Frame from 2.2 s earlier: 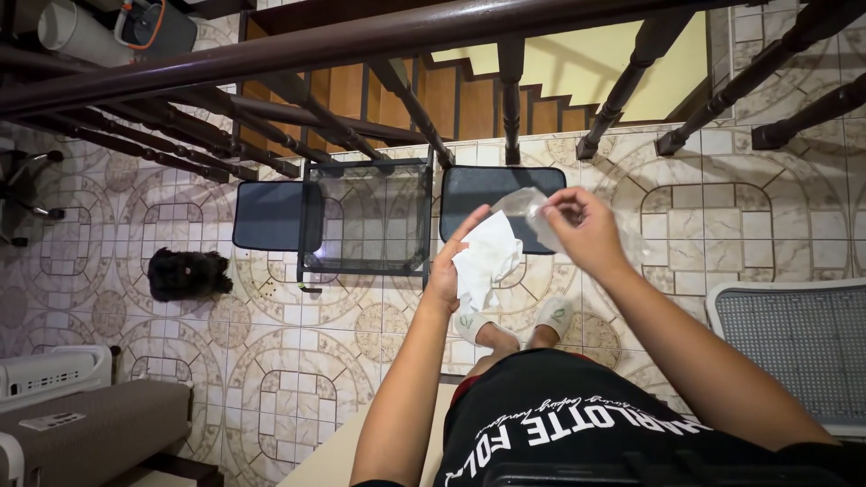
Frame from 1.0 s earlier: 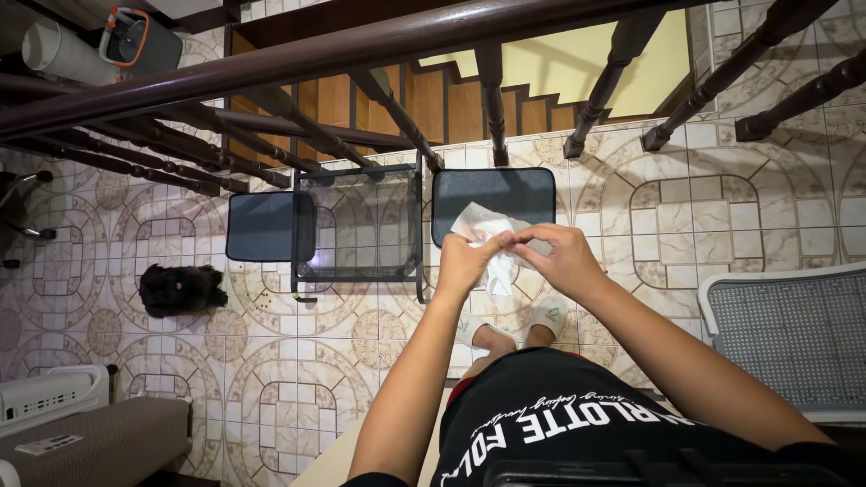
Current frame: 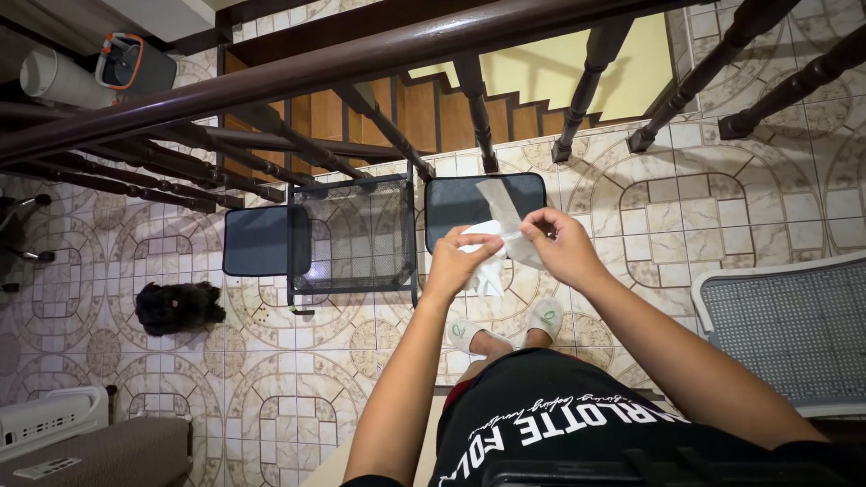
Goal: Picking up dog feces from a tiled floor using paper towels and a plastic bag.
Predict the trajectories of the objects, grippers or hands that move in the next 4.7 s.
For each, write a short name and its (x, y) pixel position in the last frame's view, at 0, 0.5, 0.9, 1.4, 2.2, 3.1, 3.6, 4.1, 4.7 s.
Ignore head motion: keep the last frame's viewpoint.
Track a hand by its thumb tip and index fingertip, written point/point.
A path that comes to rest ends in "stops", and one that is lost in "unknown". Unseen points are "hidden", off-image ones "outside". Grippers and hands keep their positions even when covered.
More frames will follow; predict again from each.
white paper towel: (484, 260) (503, 263) (517, 261) (513, 247) (508, 243) (481, 270) (481, 267) (463, 242) (345, 242)
clear plastic bag: (511, 223) (508, 222) (528, 224) (565, 221) (538, 234) (528, 240) (564, 244) (550, 219) (437, 234)
left hand: (500, 246)/(494, 239) (516, 243)/(506, 240) (532, 241)/(518, 243) (528, 232)/(515, 236) (518, 262)/(509, 256) (495, 281)/(492, 278) (489, 283)/(489, 280) (469, 235)/(472, 236) (333, 246)/(324, 220)
right hand: (522, 229)/(524, 229) (525, 240)/(525, 231) (546, 238)/(547, 235) (597, 209)/(601, 209) (541, 244)/(536, 239) (580, 252)/(567, 237) (611, 230)/(597, 221) (567, 167)/(567, 160) (416, 186)/(414, 183)

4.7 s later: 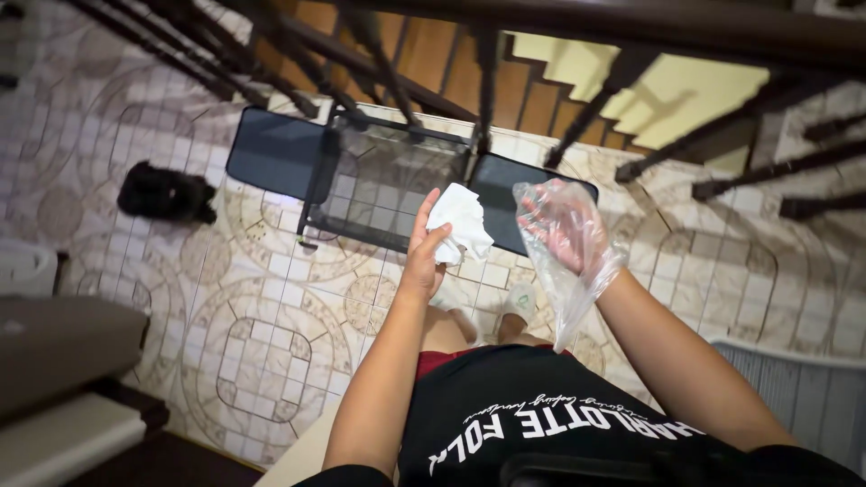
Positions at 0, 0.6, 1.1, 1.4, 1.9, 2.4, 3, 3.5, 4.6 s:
white paper towel: (459, 225) (270, 238) (160, 294) (117, 296) (96, 275) (125, 251) (217, 246) (225, 248) (224, 252)
clear plastic bag: (564, 250) (359, 214) (246, 200) (220, 201) (159, 216) (176, 236) (267, 243) (251, 223) (243, 236)
small brown feces pellets: (253, 233) (253, 233) (253, 233) (253, 233) (253, 233) (253, 233) (253, 233) (253, 233) (235, 235)
left hand: (449, 226)/(437, 190) (267, 247)/(252, 224) (156, 299)/(147, 288) (114, 299)/(106, 294) (94, 277)/(91, 267) (127, 259)/(121, 239) (222, 252)/(213, 237) (228, 253)/(220, 241) (229, 259)/(221, 245)
right hand: (564, 192)/(555, 184) (338, 167)/(335, 167) (216, 158)/(216, 160) (192, 169)/(194, 174) (143, 186)/(153, 189) (167, 203)/(186, 206) (263, 237)/(264, 227) (242, 216)/(244, 216) (236, 244)/(228, 232)

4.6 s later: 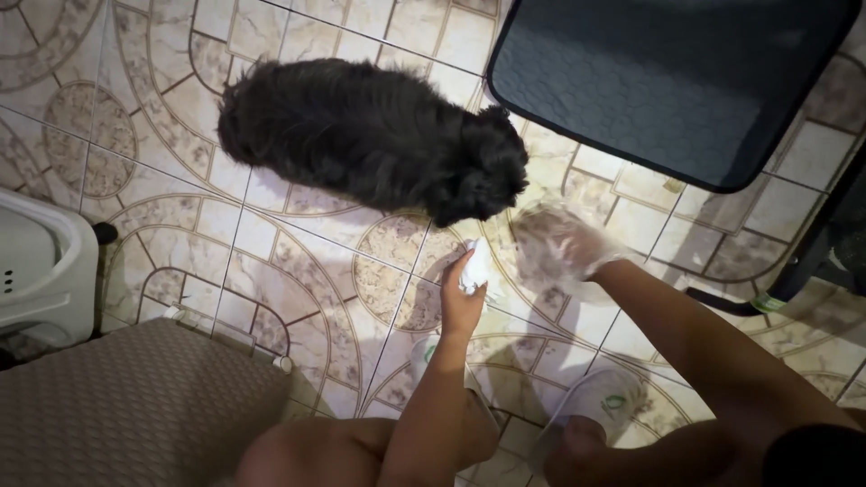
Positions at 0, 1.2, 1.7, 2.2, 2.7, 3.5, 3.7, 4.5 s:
clear plastic bag: (558, 248) (553, 259) (561, 263) (602, 247) (571, 254) (574, 257) (602, 257) (568, 278)
small brown feces pellets: (530, 239) (542, 253) (543, 248) (534, 243) stops
right hand: (527, 263)/(512, 229) (525, 270)/(525, 250) (588, 242)/(574, 223) (593, 225)/(583, 225) (565, 239)/(569, 239) (560, 245)/(562, 228) (585, 250)/(584, 242) (573, 259)/(571, 255)

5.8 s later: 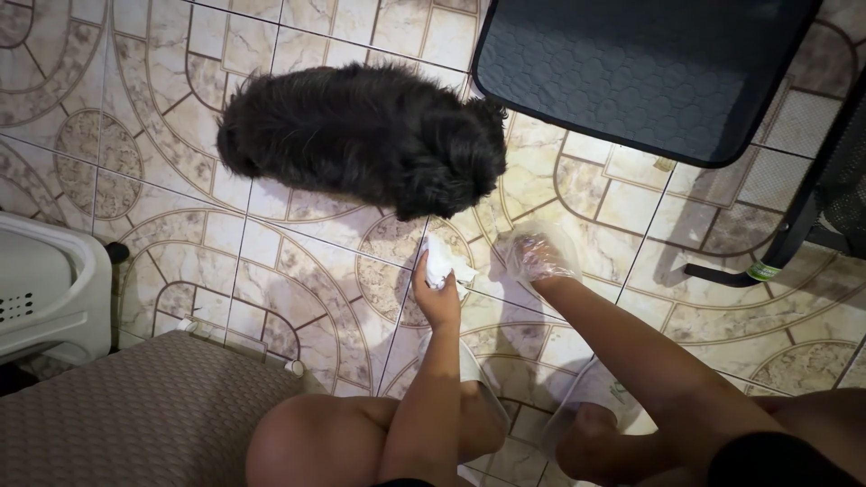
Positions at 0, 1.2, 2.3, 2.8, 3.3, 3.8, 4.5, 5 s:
white paper towel: (445, 264) (451, 260) (451, 250) (548, 286) hidden hidden hidden hidden
clear plastic bag: (536, 258) (568, 258) (580, 248) (690, 295) hidden hidden hidden outside
small brown feces pellets: (516, 246) (547, 252) (573, 232) (660, 261) hidden hidden hidden outside
left hand: (452, 272)/(427, 253) (460, 271)/(438, 247) (461, 264)/(441, 239) (551, 301)/(525, 254) unknown
right hand: (498, 263)/(507, 258) (554, 250)/(551, 239) (585, 220)/(570, 228) (692, 253)/(671, 243) unknown

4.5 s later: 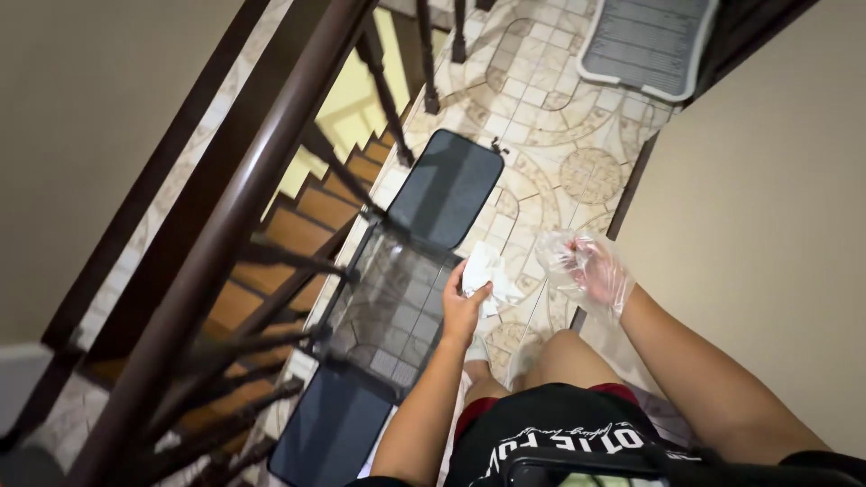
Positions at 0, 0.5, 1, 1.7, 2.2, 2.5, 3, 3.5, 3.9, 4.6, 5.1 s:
white paper towel: (487, 276) (531, 191) (566, 99) (540, 125) (522, 152) (518, 161) stops
clear plastic bag: (585, 268) (629, 205) (635, 108) (595, 121) (569, 122) (556, 141) (546, 125) (519, 134) (513, 133) (517, 138) (522, 139)
small brown feces pellets: (570, 248) (617, 190) (621, 100) hidden hidden hidden hidden hidden hidden hidden hidden
dark brown feces lumps: (498, 146) (498, 146) (498, 146) (498, 146) (498, 146) (498, 146) (498, 146) (498, 146) (506, 143) (510, 144) (517, 143)
left hand: (492, 286)/(474, 258) (538, 199)/(516, 179) (570, 105)/(547, 92) (544, 127)/(527, 121) (525, 154)/(511, 149) (521, 163)/(507, 158) stops
right hand: (572, 269)/(569, 245) (625, 186)/(615, 184) (629, 91)/(617, 97) (597, 112)/(592, 115) (558, 132)/(557, 135) (549, 140)/(551, 142) (526, 123)/(522, 124) (510, 132)/(502, 132) (504, 139)/(504, 143) (509, 147)/(506, 146) (514, 147)/(513, 138)

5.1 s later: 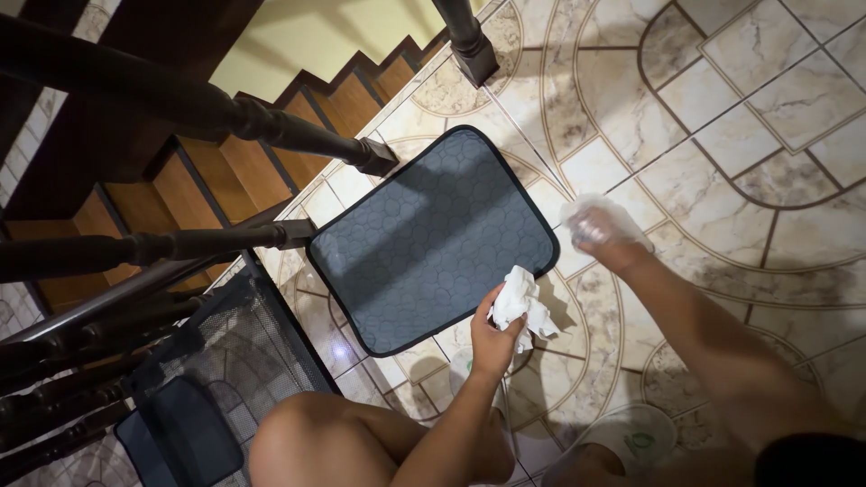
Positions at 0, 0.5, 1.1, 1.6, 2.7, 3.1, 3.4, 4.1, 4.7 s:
white paper towel: (521, 306) (529, 303) (522, 240) (566, 216) (595, 272) (584, 263) (603, 282) hidden hidden
clear plastic bag: (602, 226) (624, 206) (659, 212) (691, 248) (702, 262) (701, 264) (733, 286) hidden hidden
dark brown feces lumps: (586, 227) (619, 196) (665, 206) (697, 239) (713, 253) (706, 255) (750, 282) hidden hidden
left hand: (526, 317)/(509, 284) (534, 315)/(516, 280) (532, 266)/(521, 231) (565, 247)/(580, 216) (580, 288)/(598, 276) (572, 284)/(587, 269) (587, 299)/(607, 283) unknown
right hand: (572, 236)/(586, 212) (623, 177)/(614, 175) (668, 185)/(656, 189) (708, 218)/(690, 223) (727, 231)/(710, 237) (717, 232)/(701, 239) (763, 247)/(738, 252) unknown

